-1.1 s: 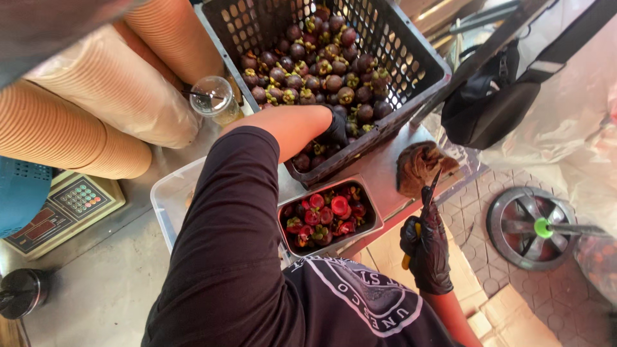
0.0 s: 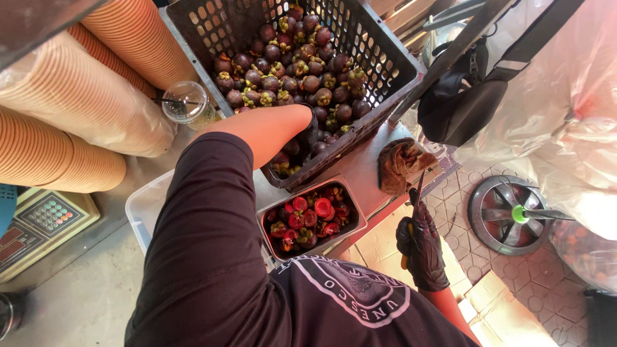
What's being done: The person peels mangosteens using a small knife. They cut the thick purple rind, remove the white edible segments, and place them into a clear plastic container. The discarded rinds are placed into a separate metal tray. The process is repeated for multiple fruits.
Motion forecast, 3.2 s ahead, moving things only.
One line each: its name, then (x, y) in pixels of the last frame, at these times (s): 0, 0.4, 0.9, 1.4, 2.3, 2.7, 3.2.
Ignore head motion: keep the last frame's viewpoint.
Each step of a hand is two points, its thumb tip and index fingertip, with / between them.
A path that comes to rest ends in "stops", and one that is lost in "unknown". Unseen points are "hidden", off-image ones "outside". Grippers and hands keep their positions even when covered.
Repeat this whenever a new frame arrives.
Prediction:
small knife with yellow handle: (415, 210) (408, 212) (244, 270) (325, 257) (221, 280) (206, 279) (210, 257)
handful of purple mangosteens: hidden (292, 98) (212, 261) (270, 223) (210, 260) (203, 266) (207, 253)
left hand: (317, 135)/(316, 125) (286, 88)/(298, 80) (191, 254)/(206, 223) (260, 216)/(265, 202) (194, 269)/(207, 235) (194, 277)/(195, 249) (219, 252)/(208, 237)
right hand: (420, 210)/(411, 192) (412, 210)/(401, 189) (244, 275)/(230, 246) (321, 242)/(317, 208) (213, 281)/(203, 249) (208, 284)/(197, 250) (218, 268)/(211, 242)

